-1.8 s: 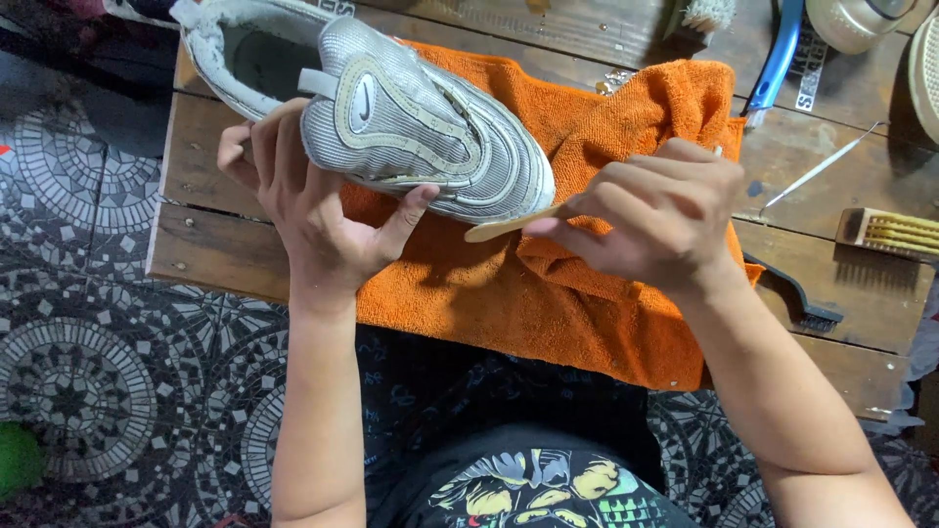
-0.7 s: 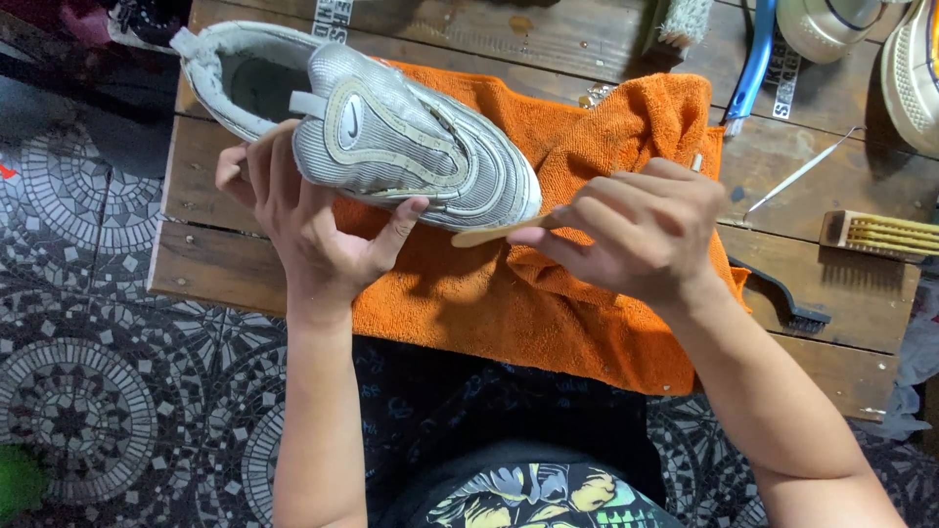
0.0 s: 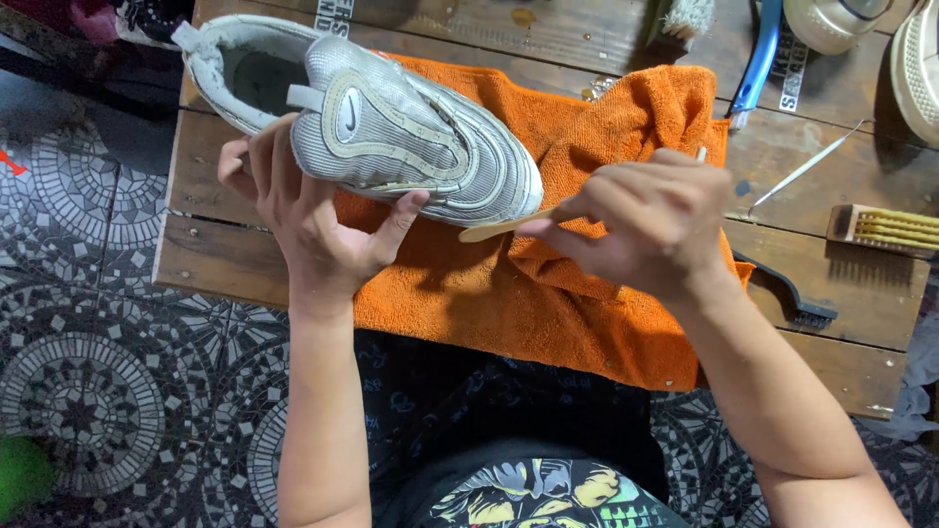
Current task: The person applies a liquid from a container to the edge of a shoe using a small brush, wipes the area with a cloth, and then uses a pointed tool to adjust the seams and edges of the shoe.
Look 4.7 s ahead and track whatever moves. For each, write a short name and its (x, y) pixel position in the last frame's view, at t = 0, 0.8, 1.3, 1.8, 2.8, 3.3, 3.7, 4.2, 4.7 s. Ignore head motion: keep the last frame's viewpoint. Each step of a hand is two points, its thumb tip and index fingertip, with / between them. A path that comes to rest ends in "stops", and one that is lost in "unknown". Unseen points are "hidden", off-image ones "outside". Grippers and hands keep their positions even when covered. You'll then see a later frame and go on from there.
grey and white Nike sneaker: (371, 123) (371, 121) (375, 126) (373, 126) (374, 131) (377, 134) (395, 148) (382, 141) (376, 136)
wooden toothbrush: (575, 207) (603, 195) (605, 202) (615, 160) (611, 169) (601, 179) (594, 183) (579, 186) (574, 184)
left hand: (423, 189)/(343, 129) (426, 188)/(347, 132) (426, 189)/(359, 152) (425, 191)/(345, 133) (413, 200)/(332, 132) (415, 186)/(328, 107) (413, 183)/(341, 100) (392, 184)/(336, 144) (388, 197)/(324, 151)
right hand: (521, 218)/(580, 222) (545, 208)/(610, 206) (546, 217)/(609, 206) (577, 185)/(622, 172) (571, 177)/(607, 164) (557, 185)/(585, 162) (550, 204)/(583, 186) (538, 223)/(570, 198) (540, 220)/(574, 199)

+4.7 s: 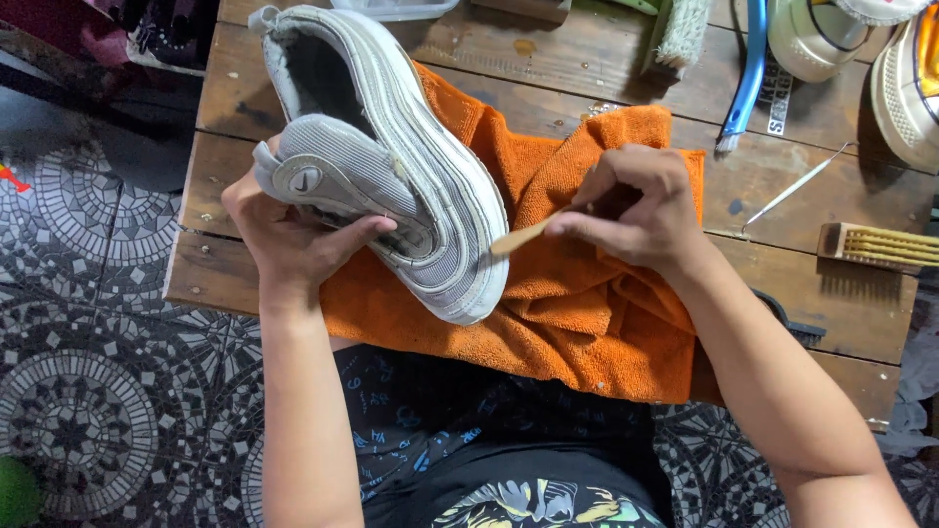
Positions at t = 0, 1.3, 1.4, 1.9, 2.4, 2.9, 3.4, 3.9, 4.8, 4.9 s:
grey and white Nike sneaker: (389, 169) (378, 177) (384, 182) (377, 178) (382, 183) (382, 173) (387, 184) stops
wooden toothbrush: (575, 213) (570, 234) (574, 231) (573, 243) (576, 229) (676, 103) (669, 97) stops
orange microfiber cloth: (580, 261) (580, 261) (580, 261) (580, 261) (580, 261) (580, 261) (614, 252) (635, 251) (587, 229) (584, 229)
left hand: (399, 225)/(339, 182) (402, 238)/(320, 169) (402, 235)/(322, 168) (400, 236)/(321, 176) (399, 238)/(325, 180) (394, 230)/(324, 197) (397, 229)/(331, 179) (394, 229)/(317, 160) stops
right hand: (543, 246)/(575, 227) (539, 257)/(570, 235) (538, 269)/(568, 245) (543, 266)/(576, 243) (545, 244)/(591, 232) (675, 121)/(691, 110) (662, 250)/(662, 249) (707, 224)/(713, 206) (492, 297)/(495, 269) (491, 286)/(491, 270)

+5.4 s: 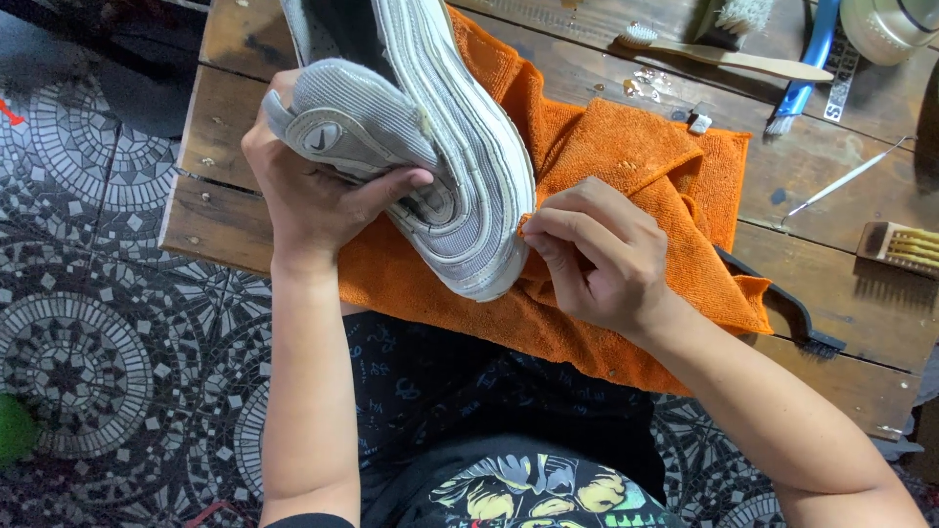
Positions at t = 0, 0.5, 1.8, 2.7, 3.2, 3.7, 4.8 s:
grey and white Nike sneaker: (418, 132) (424, 135) (432, 137) (435, 134) (431, 137) (440, 140) (439, 142)
left hand: (430, 172)/(346, 85) (437, 162)/(363, 85) (452, 164)/(381, 120) (463, 168)/(381, 121) (454, 164)/(386, 103) (464, 173)/(399, 107) (462, 168)/(395, 100)
right hand: (531, 228)/(527, 229) (533, 226)/(529, 231) (540, 227)/(535, 237) (542, 242)/(533, 258) (537, 229)/(535, 238) (541, 243)/(538, 257) (540, 220)/(538, 228)

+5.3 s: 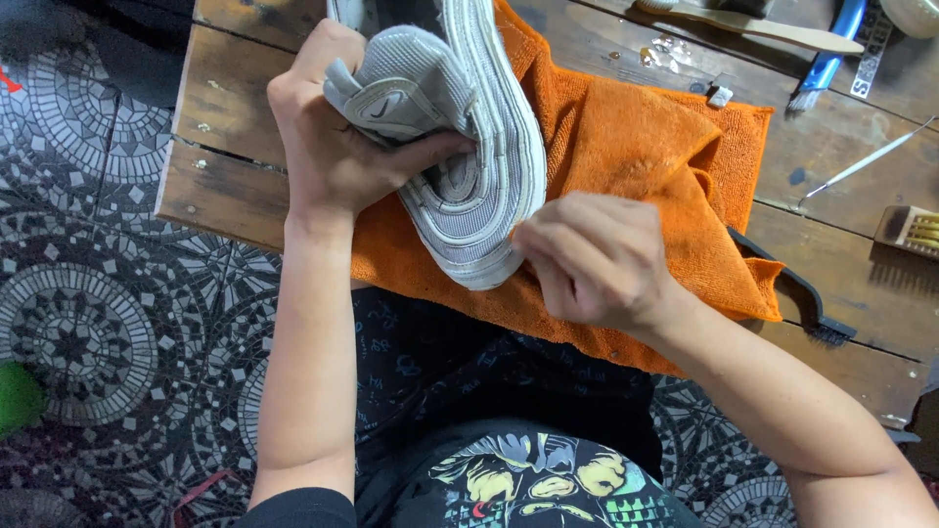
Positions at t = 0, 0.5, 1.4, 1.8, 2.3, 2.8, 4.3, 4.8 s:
grey and white Nike sneaker: (445, 110) (451, 106) (456, 98) (459, 98) (458, 95) (459, 94) (444, 94) (450, 101)
orange microfiber cloth: (653, 173) (648, 176) (657, 162) (660, 148) (659, 165) (661, 143) (629, 157) (631, 155)
left hand: (475, 140)/(388, 89) (488, 132)/(387, 111) (500, 125)/(400, 103) (502, 121)/(396, 104) (508, 113)/(390, 112) (498, 96)/(383, 145) (532, 205)/(545, 199) (515, 195)/(545, 200)
right hand: (526, 232)/(522, 243) (540, 236)/(530, 258) (550, 222)/(548, 242) (553, 203)/(551, 221) (549, 225)/(553, 244) (581, 189)/(583, 203) (573, 215)/(564, 233) (574, 209)/(571, 227)

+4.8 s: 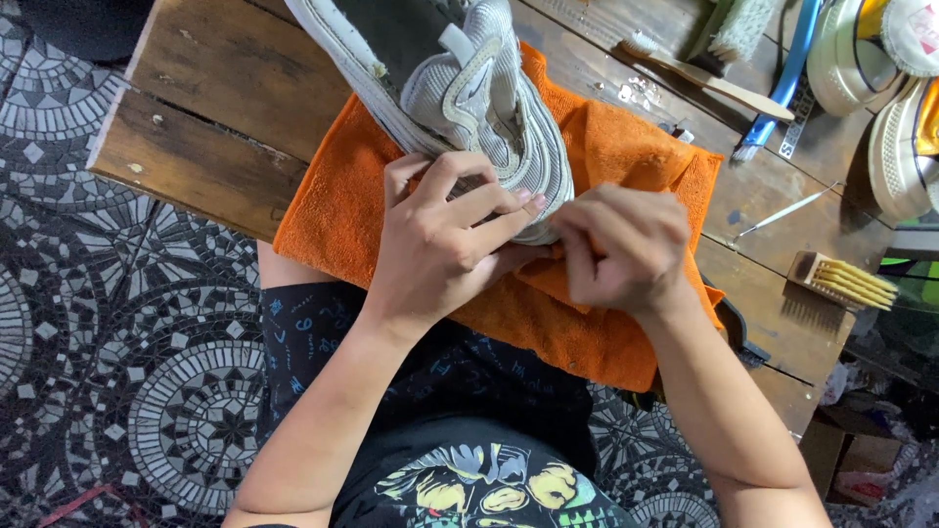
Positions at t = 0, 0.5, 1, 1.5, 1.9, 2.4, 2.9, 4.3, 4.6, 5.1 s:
grey and white Nike sneaker: (459, 95) (458, 89) (457, 87) (460, 81) (454, 82) (457, 58) (458, 61) (454, 72) (448, 67) (461, 66)
orange microfiber cloth: (624, 173) (625, 170) (634, 169) (639, 168) (642, 160) (618, 210) (659, 163) (654, 171) (655, 169) (609, 217)
left hand: (509, 197)/(539, 206) (524, 198)/(540, 204) (516, 205)/(542, 208) (514, 199)/(540, 207) (502, 207)/(546, 201) (556, 181)/(584, 162) (547, 191)/(584, 175) (559, 190)/(588, 175) (565, 194)/(589, 172) (506, 161)/(387, 72)
right hand: (566, 217)/(560, 234) (563, 211)/(561, 228) (568, 211)/(566, 227) (570, 209)/(570, 227) (579, 201)/(576, 218) (643, 164)/(638, 177) (596, 192)/(588, 206) (600, 192)/(594, 206) (599, 211)/(585, 217) (625, 156)/(624, 169)

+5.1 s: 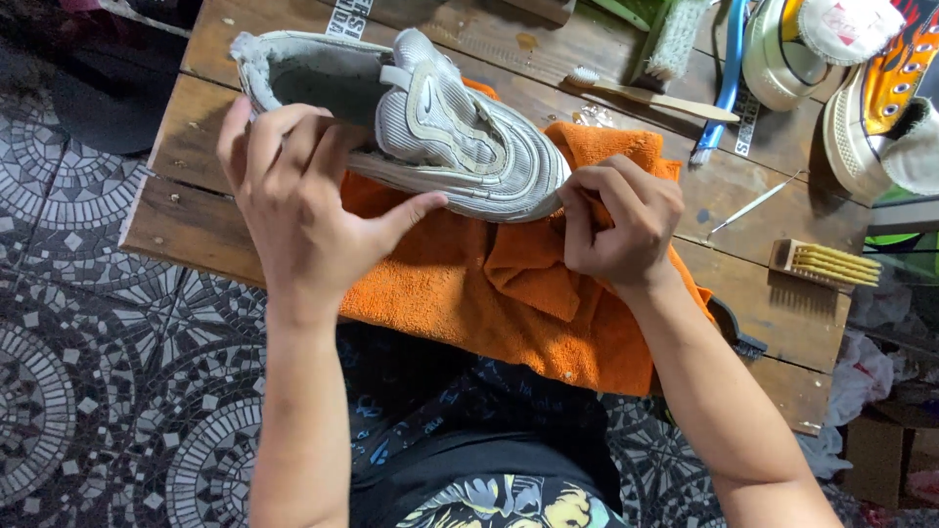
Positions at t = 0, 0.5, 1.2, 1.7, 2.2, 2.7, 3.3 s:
grey and white Nike sneaker: (408, 129) (430, 185) (441, 219) (442, 221) (432, 203) (428, 185) (431, 196)
orange microfiber cloth: (565, 235) (582, 239) (577, 256) (572, 261) (571, 273) (565, 255) (595, 248)
left hand: (457, 199)/(351, 142) (476, 205)/(387, 230) (497, 241)/(440, 291) (493, 233)/(444, 290) (483, 212)/(431, 266) (475, 202)/(420, 256) (496, 214)/(423, 265)
right hand: (567, 180)/(571, 191) (608, 165)/(607, 176) (578, 179)/(572, 192) (569, 193)/(568, 205) (555, 182)/(557, 197) (571, 168)/(561, 182) (645, 207)/(611, 201)

